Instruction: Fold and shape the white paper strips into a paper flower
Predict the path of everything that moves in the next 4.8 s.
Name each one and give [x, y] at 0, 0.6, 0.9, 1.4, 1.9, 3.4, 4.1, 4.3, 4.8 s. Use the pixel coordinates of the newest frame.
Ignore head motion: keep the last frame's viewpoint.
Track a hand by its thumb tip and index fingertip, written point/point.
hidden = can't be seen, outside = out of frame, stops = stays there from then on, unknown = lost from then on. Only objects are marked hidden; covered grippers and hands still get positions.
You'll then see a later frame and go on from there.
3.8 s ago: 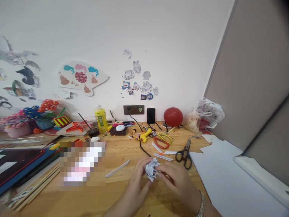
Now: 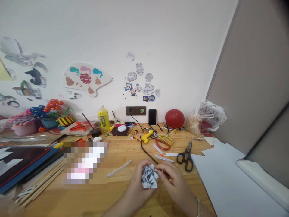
white folded paper flower: [149, 177] [151, 178] [152, 174] [146, 167] [140, 157] [147, 161] [150, 165] [149, 165] [150, 169]
left hand: [154, 184]/[152, 165] [151, 188]/[152, 162] [156, 184]/[150, 157] [152, 172]/[143, 151] [139, 156]/[141, 153] [146, 170]/[146, 155] [152, 177]/[149, 157] [148, 167]/[149, 157] [151, 172]/[151, 159]
right hand: [159, 171]/[154, 172] [160, 168]/[155, 169] [163, 161]/[159, 163] [165, 164]/[159, 164] [167, 165]/[161, 168] [162, 165]/[154, 161] [156, 162]/[158, 167] stops

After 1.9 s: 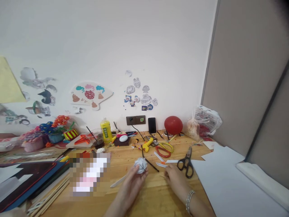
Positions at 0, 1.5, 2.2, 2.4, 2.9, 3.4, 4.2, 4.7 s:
white folded paper flower: [141, 165] [148, 169] [151, 173] [150, 172] [152, 176] stops
left hand: [140, 164]/[142, 161] [148, 178]/[147, 163] [153, 184]/[150, 165] [149, 174]/[150, 164] [152, 180]/[152, 167] [150, 174]/[152, 168] [152, 177]/[152, 167] [155, 181]/[153, 168]
right hand: [169, 172]/[163, 175] [163, 172]/[156, 169] [156, 169]/[159, 175] [156, 170]/[159, 176] [156, 170]/[159, 175] [154, 172]/[157, 178] [155, 174]/[157, 179] [158, 175]/[157, 182]

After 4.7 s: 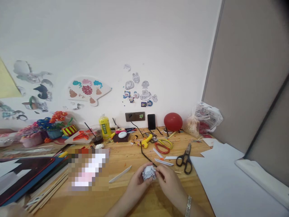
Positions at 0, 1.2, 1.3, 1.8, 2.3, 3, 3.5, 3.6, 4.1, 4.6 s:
white folded paper flower: [149, 173] [149, 175] [150, 175] [149, 177] [145, 178] [146, 182] [145, 184] stops
left hand: [153, 177]/[152, 165] [145, 169]/[152, 164] [146, 169]/[152, 164] [145, 166]/[152, 169] [144, 165]/[148, 170] [147, 168]/[150, 176] [146, 166]/[150, 175] [146, 166]/[150, 175] [145, 166]/[149, 178] [145, 165]/[151, 180]
right hand: [156, 172]/[155, 178] [157, 171]/[154, 171] [158, 171]/[155, 172] [155, 173]/[154, 178] [151, 175]/[152, 180] stops

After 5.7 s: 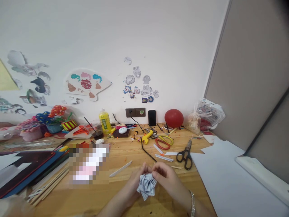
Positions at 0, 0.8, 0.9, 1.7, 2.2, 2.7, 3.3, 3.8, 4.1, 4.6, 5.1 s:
white folded paper flower: [147, 185] [146, 180] [147, 179] [147, 178] [147, 179] [146, 162] [149, 162] [148, 163] [150, 163] stops
left hand: [146, 161]/[151, 176] [147, 164]/[150, 171] [147, 164]/[150, 170] [147, 162]/[152, 170] [147, 163]/[152, 171] [142, 159]/[145, 156] [151, 175]/[150, 155] [153, 174]/[151, 159] [154, 174]/[152, 159] [156, 177]/[153, 161] [156, 175]/[153, 161]
right hand: [151, 172]/[153, 176] [153, 169]/[156, 174] [153, 169]/[156, 174] [153, 170]/[156, 174] [151, 170]/[156, 176] [153, 168]/[152, 160] [155, 168]/[151, 157] [152, 172]/[151, 158] stops

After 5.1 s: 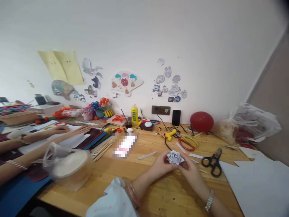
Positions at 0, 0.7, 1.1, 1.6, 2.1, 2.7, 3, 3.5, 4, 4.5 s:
white folded paper flower: [175, 158] [174, 159] [175, 162] [174, 162] [171, 158] [169, 157] [170, 159] [168, 157] [169, 156] [158, 145]
left hand: [180, 167]/[177, 155] [176, 166]/[177, 155] [176, 170]/[178, 156] [174, 167]/[177, 158] [170, 162]/[173, 154] [171, 159]/[170, 151] [170, 160]/[170, 152] [172, 160]/[169, 151] [176, 163]/[172, 151] [162, 150]/[158, 138]
right hand: [177, 164]/[177, 154] [180, 160]/[178, 154] [180, 159]/[180, 162] [180, 160]/[180, 162] [177, 165]/[171, 160] [181, 166]/[173, 156] [179, 171]/[171, 160] [182, 171]/[174, 158] [175, 160]/[172, 153] [177, 159]/[174, 157]

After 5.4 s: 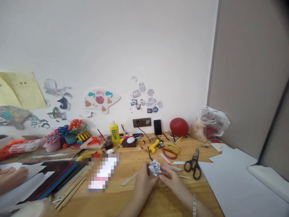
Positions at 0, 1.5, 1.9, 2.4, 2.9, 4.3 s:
white folded paper flower: [155, 168] [158, 170] [158, 171] [159, 172] [158, 173] [157, 174]
right hand: [159, 175]/[156, 167] [164, 171]/[165, 175] [164, 172]/[164, 176] [168, 174]/[163, 175] [166, 176]/[165, 180] [163, 173]/[164, 179]

